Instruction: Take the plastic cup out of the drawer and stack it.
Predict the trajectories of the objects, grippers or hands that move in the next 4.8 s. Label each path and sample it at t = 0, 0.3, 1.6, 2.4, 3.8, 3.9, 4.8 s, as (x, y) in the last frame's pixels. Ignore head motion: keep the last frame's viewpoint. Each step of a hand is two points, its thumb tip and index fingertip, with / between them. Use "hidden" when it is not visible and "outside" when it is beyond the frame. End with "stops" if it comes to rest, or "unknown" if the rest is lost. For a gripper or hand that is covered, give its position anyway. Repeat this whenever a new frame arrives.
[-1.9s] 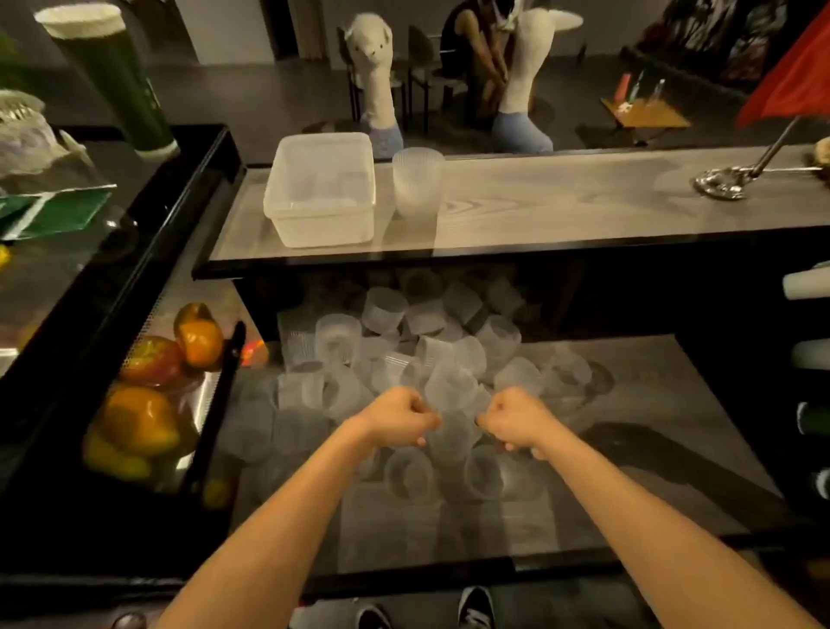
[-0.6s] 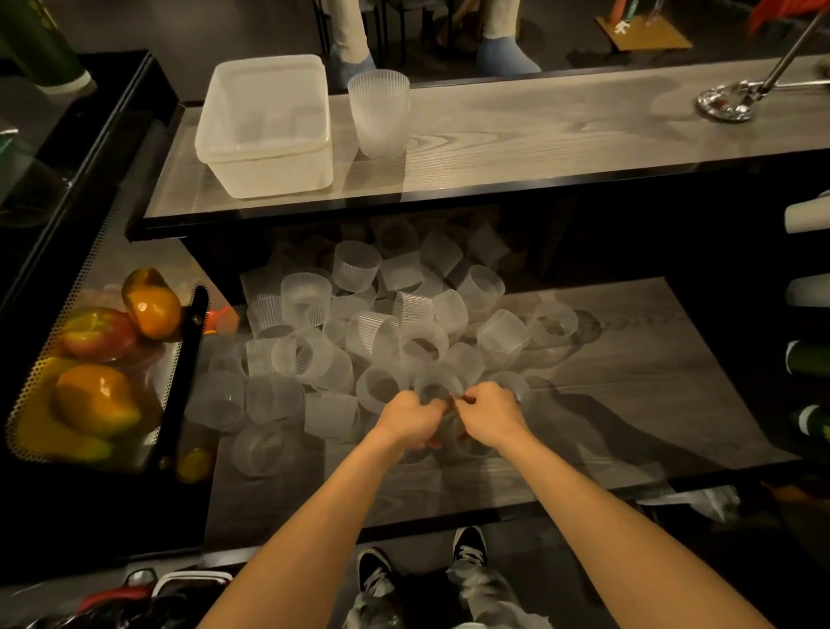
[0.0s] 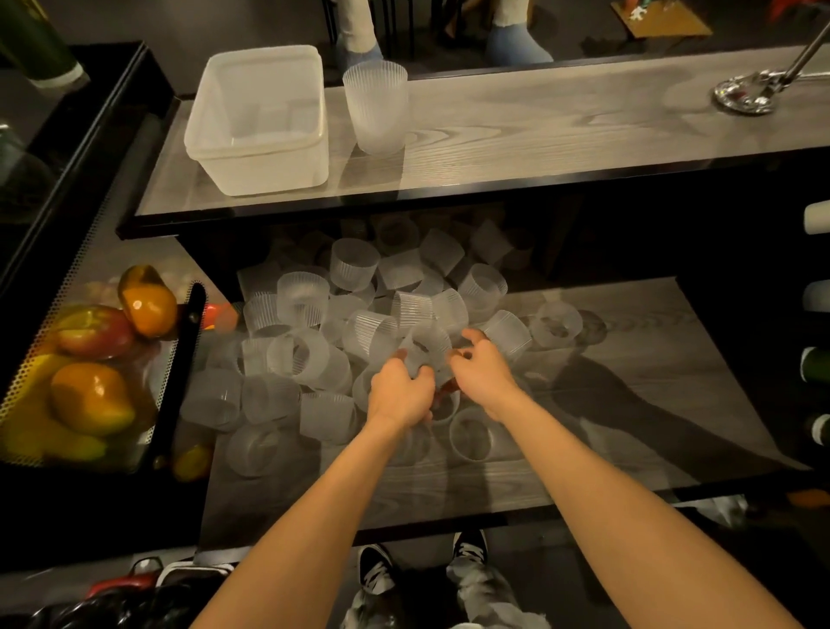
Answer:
translucent ribbed plastic cup: (427, 348) (433, 367) (506, 398) (506, 398) (506, 398) (506, 398) hidden
translucent ribbed plastic cup: (556, 324) (556, 324) (556, 324) (556, 324) (536, 344) (524, 361) (510, 370)
left hand: (425, 365)/(410, 354) (427, 377)/(415, 379) (497, 338)/(491, 311) (498, 345)/(486, 337) (522, 320)/(524, 315) (508, 337)/(512, 333) (500, 376)/(502, 367)
right hand: (452, 352)/(464, 328) (453, 379)/(452, 364) (529, 332)/(526, 332) (525, 357)/(528, 348) (552, 340)/(550, 341) (540, 360)/(538, 361) (527, 373)/(527, 367)

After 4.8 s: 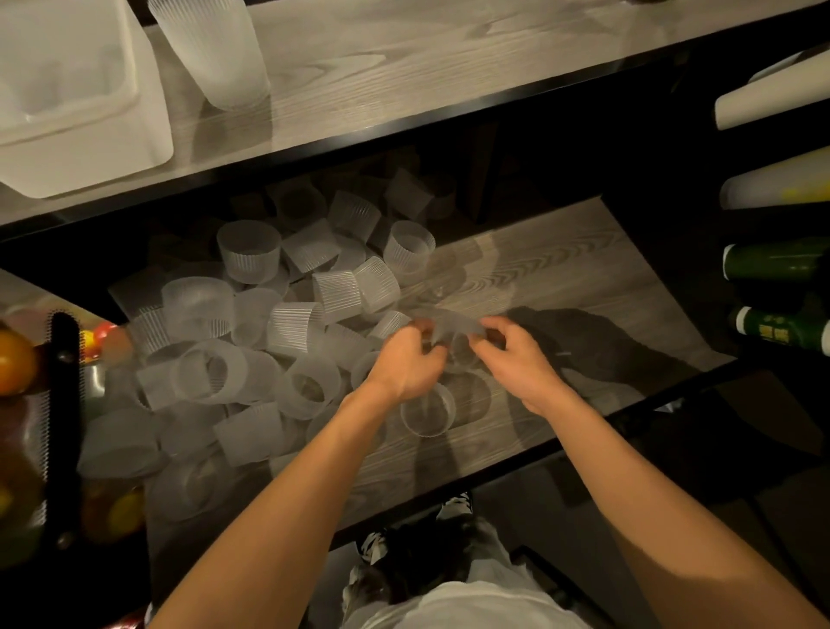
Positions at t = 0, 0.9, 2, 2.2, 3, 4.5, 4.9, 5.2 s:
translucent ribbed plastic cup: (428, 410) (430, 396) (392, 396) (398, 390) stops
translucent ribbed plastic cup: (392, 328) (392, 328) (392, 328) (392, 328) (391, 347) hidden hidden hidden
translucent ribbed plastic cup: (294, 328) (294, 328) (294, 328) (294, 328) (294, 328) (295, 312) (394, 349) (403, 371)
left hand: (443, 344)/(443, 333) (410, 385)/(407, 368) (376, 380)/(369, 389) (374, 359)/(372, 363) (366, 326)/(377, 323) (247, 303)/(248, 320) (356, 340)/(359, 340) (375, 360)/(376, 359)
right hand: (469, 334)/(469, 327) (431, 402)/(446, 375) (415, 375)/(412, 385) (447, 354)/(444, 345) (419, 328)/(414, 332) (326, 308)/(292, 284) (404, 337)/(396, 337) (416, 365)/(408, 363)

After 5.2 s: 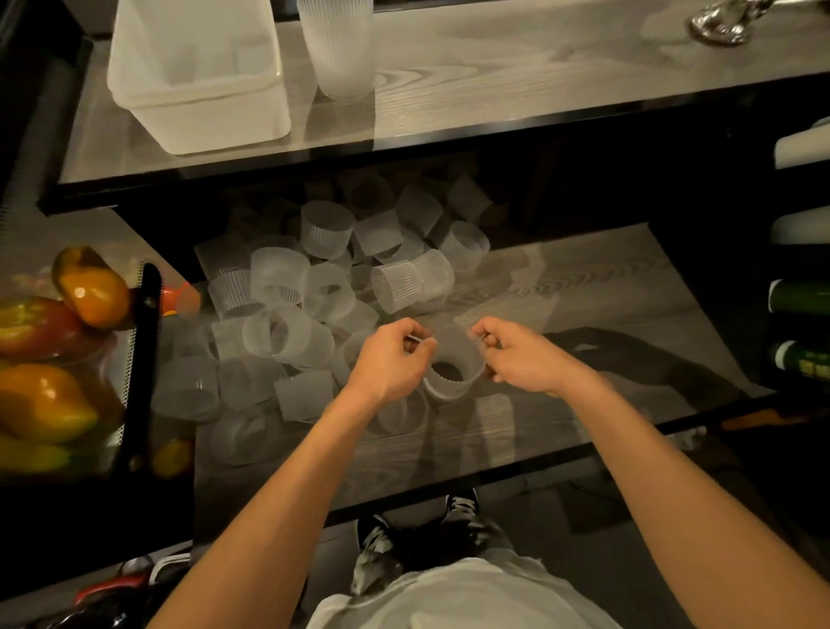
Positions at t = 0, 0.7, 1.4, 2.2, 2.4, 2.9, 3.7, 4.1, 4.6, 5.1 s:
translucent ribbed plastic cup: (450, 374) (450, 374) (450, 374) (450, 374) (452, 375) (396, 397) (369, 411) stops
translucent ribbed plastic cup: (421, 329) (421, 329) (455, 301) (456, 356) (455, 367) hidden hidden hidden hidden hidden
translucent ribbed plastic cup: (355, 357) (355, 357) (355, 357) (355, 357) (355, 357) (355, 357) (355, 357) (360, 348) (371, 362) (370, 372)
left hand: (435, 338)/(434, 339) (398, 336)/(410, 337) (440, 298)/(431, 307) (435, 348)/(430, 342) (438, 353)/(434, 355) (369, 350)/(373, 357) (337, 358)/(327, 348) (339, 353)/(339, 330) (351, 351)/(339, 333) (359, 374)/(340, 339)
right hand: (471, 348)/(463, 347) (475, 321)/(466, 331) (479, 291)/(468, 287) (482, 344)/(481, 350) (472, 344)/(467, 361) (421, 340)/(423, 359) (390, 342)/(381, 335) (386, 335)/(373, 330) (388, 360)/(389, 321) (395, 384)/(384, 338)

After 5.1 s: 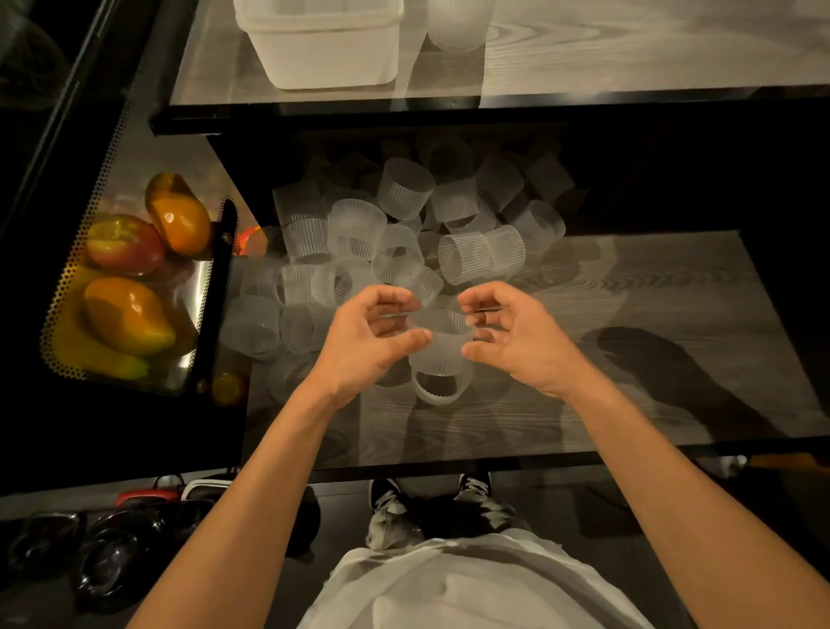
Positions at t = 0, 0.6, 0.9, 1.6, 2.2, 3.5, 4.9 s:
translucent ribbed plastic cup: (441, 379) (441, 379) (441, 379) (448, 361) (425, 305) (443, 345) (443, 345)
translucent ribbed plastic cup: (441, 337) (446, 359) (448, 363) hidden hidden hidden hidden
translucent ribbed plastic cup: (464, 257) (464, 257) (464, 257) (464, 257) (464, 257) (459, 259) (446, 320)
left hand: (429, 337)/(412, 300) (437, 374)/(432, 320) (426, 382)/(429, 320) (441, 323)/(427, 345) (406, 263)/(412, 290) (446, 275)/(447, 278) (436, 348)/(426, 301)
right hand: (462, 353)/(458, 305) (463, 380)/(448, 310) (487, 391)/(449, 307) (459, 316)/(451, 342) (444, 261)/(430, 277) (475, 269)/(458, 223) (462, 348)/(464, 298)

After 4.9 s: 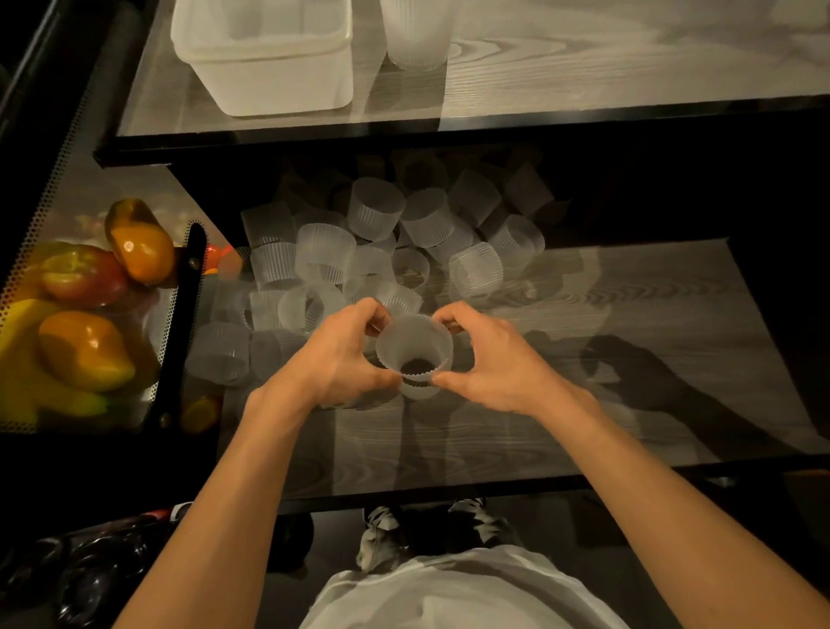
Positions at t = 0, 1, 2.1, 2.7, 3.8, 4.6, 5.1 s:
translucent ribbed plastic cup: (475, 270) (475, 270) (484, 278) (467, 298) hidden hidden hidden
translucent ribbed plastic cup: (324, 253) (324, 253) (324, 253) (324, 253) (427, 330) hidden hidden
left hand: (403, 379)/(393, 329) (459, 310)/(427, 258) (472, 256)/(460, 269) (456, 288)/(435, 295) (402, 321)/(392, 323) (395, 347)/(384, 342) (440, 327)/(427, 331)
right hand: (429, 379)/(430, 325) (490, 317)/(487, 293) (503, 288)/(503, 282) (485, 304)/(488, 292) (435, 352)/(439, 299) (498, 349)/(519, 328) (550, 404)/(592, 383)

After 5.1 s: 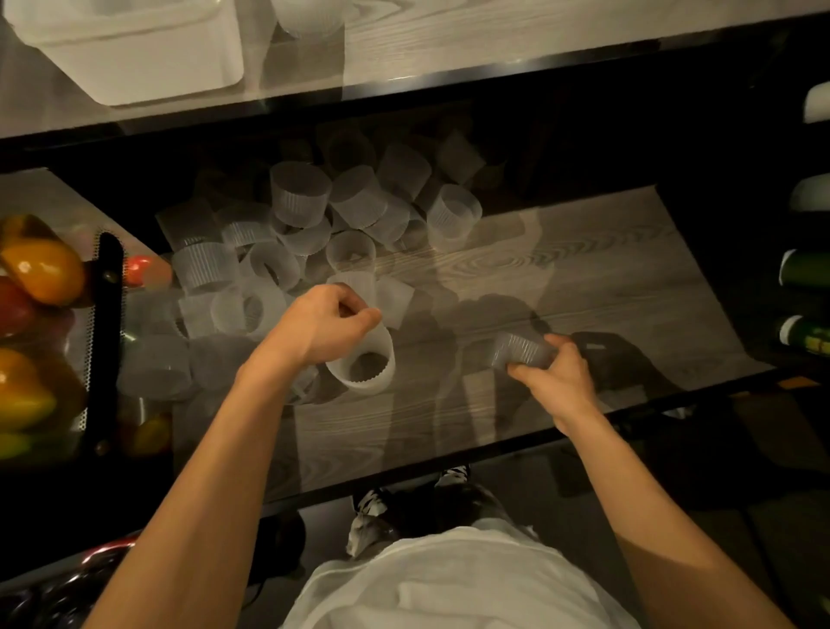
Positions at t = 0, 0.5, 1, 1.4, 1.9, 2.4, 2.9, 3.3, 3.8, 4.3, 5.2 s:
translucent ribbed plastic cup: (521, 353) (366, 289) (366, 332) (372, 345) hidden hidden hidden hidden hidden hidden hidden
translucent ribbed plastic cup: (353, 288) (353, 288) (353, 288) (353, 288) (354, 283) (366, 284) (377, 259) (369, 230) (358, 235) (356, 322) (364, 337)
translucent ribbed plastic cup: (393, 301) (393, 301) (393, 301) (393, 301) (392, 298) (408, 306) (405, 289) (390, 268) (362, 257) (357, 338) (364, 347)
left hand: (379, 306)/(369, 313) (325, 269)/(333, 265) (329, 338)/(330, 309) (329, 278)/(319, 277) (357, 296)/(359, 300) (381, 276)/(362, 285) (389, 259)/(364, 262) (371, 244)/(340, 227) (353, 247)/(338, 205) (344, 358)/(333, 291) (359, 396)/(345, 314)
right hand: (504, 368)/(542, 341) (377, 334)/(383, 253) (385, 365)/(362, 285) (403, 302)/(421, 285) (389, 304)/(395, 289) (396, 326)/(403, 291) (400, 302)/(411, 263) (383, 279)/(400, 231) (371, 274)/(374, 210) (375, 359)/(371, 302) (396, 374)/(374, 292)

